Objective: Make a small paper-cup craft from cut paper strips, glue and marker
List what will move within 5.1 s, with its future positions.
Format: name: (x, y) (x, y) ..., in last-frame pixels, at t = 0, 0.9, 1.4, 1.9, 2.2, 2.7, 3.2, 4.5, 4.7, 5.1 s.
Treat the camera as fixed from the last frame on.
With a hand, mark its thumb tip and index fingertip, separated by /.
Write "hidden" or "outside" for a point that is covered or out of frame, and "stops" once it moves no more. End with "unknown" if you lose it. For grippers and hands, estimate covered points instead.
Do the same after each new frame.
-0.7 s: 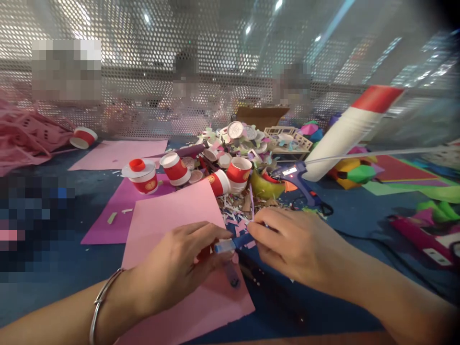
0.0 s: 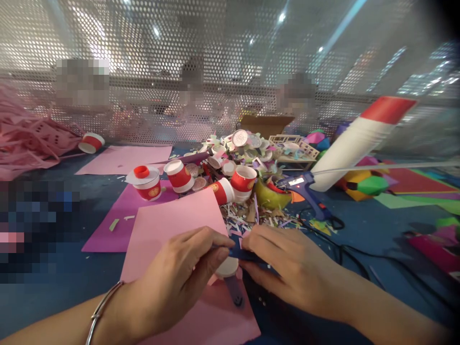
small red paper-cup craft with paper strips: (226, 267) (226, 267) (226, 267) (226, 267) (226, 267) (226, 267) (226, 267) (219, 259) stops
blue marker with clear cap: (241, 253) (242, 277) (241, 269) (237, 256) (235, 255) (235, 255) (241, 269) (269, 251) (262, 255) (259, 259)
left hand: (222, 249)/(234, 250) (230, 277)/(247, 280) (234, 262)/(251, 256) (222, 244)/(234, 243) (220, 228)/(224, 246) (222, 226)/(222, 247) (233, 251)/(228, 273) (222, 275)/(227, 245) (220, 278)/(225, 245) (219, 278)/(226, 245)
right hand: (247, 261)/(243, 256) (246, 282)/(245, 288) (245, 279)/(242, 281) (244, 272)/(244, 275) (245, 267)/(244, 270) (243, 267)/(246, 271) (248, 284)/(257, 291) (249, 253)/(244, 246) (245, 259)/(239, 251) (242, 262)/(235, 255)

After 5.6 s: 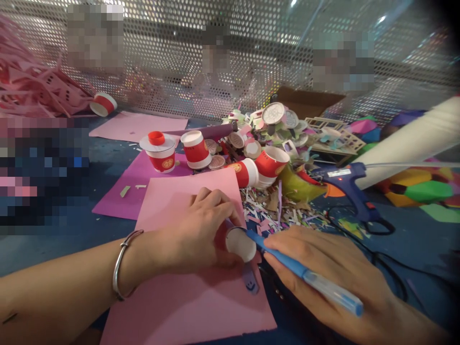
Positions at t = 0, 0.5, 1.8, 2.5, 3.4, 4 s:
blue marker with clear cap: (300, 270) (312, 256) (287, 239) (310, 233) (297, 242) (304, 246)
left hand: (240, 264)/(237, 230) (242, 265)/(240, 231) (237, 264)/(239, 233) (248, 276)/(237, 233) (243, 268)/(239, 234) (247, 268)/(238, 234)
right hand: (281, 258)/(270, 257) (277, 245)/(273, 255) (262, 238)/(258, 247) (278, 227)/(280, 243) (265, 237)/(262, 241) (273, 241)/(272, 253)

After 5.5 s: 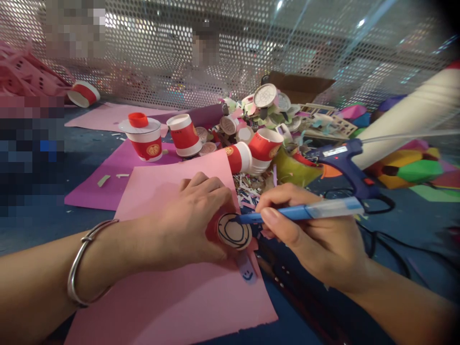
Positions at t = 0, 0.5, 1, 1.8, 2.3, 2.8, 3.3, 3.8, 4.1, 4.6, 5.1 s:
blue marker with clear cap: (298, 213) (299, 214) (305, 223) (301, 215) (312, 221) (303, 213) (316, 220) (298, 220) (303, 224) (303, 216) (308, 220)
left hand: (237, 261)/(232, 218) (240, 261)/(233, 219) (240, 252)/(230, 222) (239, 260)/(232, 221) (245, 256)/(232, 221) (241, 264)/(230, 222) (246, 260)/(231, 222) (242, 253)/(230, 220) (244, 255)/(233, 218) (239, 256)/(231, 220) (244, 255)/(230, 220)
right hand: (263, 211)/(260, 218) (263, 212)/(261, 219) (266, 219)/(265, 232) (266, 213)/(263, 221) (273, 214)/(272, 232) (266, 214)/(263, 217) (275, 217)/(276, 232) (264, 216)/(258, 222) (267, 218)/(264, 233) (267, 213)/(261, 220) (269, 213)/(265, 224)

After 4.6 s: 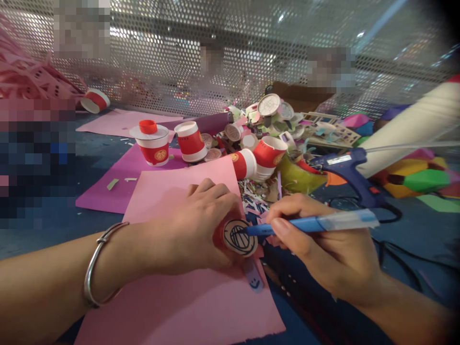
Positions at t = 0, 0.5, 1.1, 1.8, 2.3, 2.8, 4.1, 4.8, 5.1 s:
blue marker with clear cap: (310, 224) (315, 228) (315, 224) (322, 223) (313, 236) (322, 225) (325, 224) (313, 222) (313, 226)
left hand: (245, 263)/(237, 226) (251, 262)/(236, 226) (249, 269)/(235, 228) (251, 274)/(234, 228) (243, 259)/(235, 227) (249, 271)/(235, 228) stops
right hand: (273, 220)/(267, 226) (275, 220)/(272, 231) (279, 218)/(277, 231) (282, 218)/(279, 227) (273, 228)/(272, 243) (284, 219)/(282, 233) (286, 216)/(281, 223) (277, 216)/(272, 223) (276, 217)/(272, 227)

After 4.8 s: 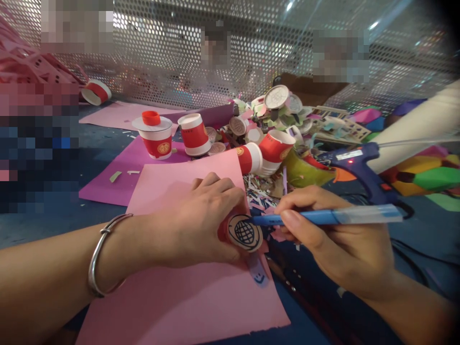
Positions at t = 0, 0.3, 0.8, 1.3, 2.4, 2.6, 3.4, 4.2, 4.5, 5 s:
blue marker with clear cap: (323, 218) (324, 221) (330, 218) (337, 228) (314, 235) (318, 233) (322, 229) (329, 218) (334, 217) (342, 220)
left hand: (253, 264)/(241, 221) (252, 265)/(239, 223) (253, 264)/(240, 223) (253, 262)/(241, 223) (247, 255)/(243, 218) (245, 255)/(243, 218) (243, 254)/(241, 221) (251, 263)/(242, 222) (257, 265)/(242, 223) (253, 266)/(242, 223)
right hand: (284, 211)/(279, 217) (283, 212)/(279, 222) (287, 212)/(284, 220) (288, 218)/(285, 222) (274, 227)/(267, 232) (277, 226)/(270, 231) (283, 222)/(284, 239) (288, 212)/(291, 232) (292, 211)/(293, 232) (296, 210)/(295, 228)

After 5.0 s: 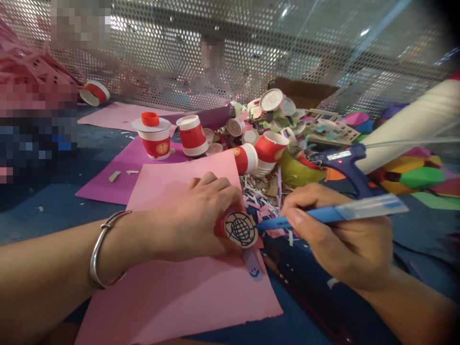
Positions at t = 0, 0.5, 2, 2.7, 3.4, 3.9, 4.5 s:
small red paper-cup craft with paper strips: (236, 228) (242, 210) (255, 241) (236, 207) (229, 208) (220, 181) (266, 64)
blue marker with clear cap: (329, 214) (334, 191) (318, 200) (314, 202) (302, 204) (301, 209) (280, 230)
left hand: (249, 260)/(239, 220) (245, 223)/(245, 201) (277, 226)/(254, 230) (242, 198)/(235, 163) (244, 234)/(245, 195) (234, 201)/(232, 173) (296, 79)/(265, 73)
right hand: (289, 206)/(287, 223) (302, 187)/(290, 175) (283, 202)/(282, 184) (283, 199)/(281, 191) (275, 198)/(273, 193) (279, 203)/(272, 197) (276, 231)/(255, 220)

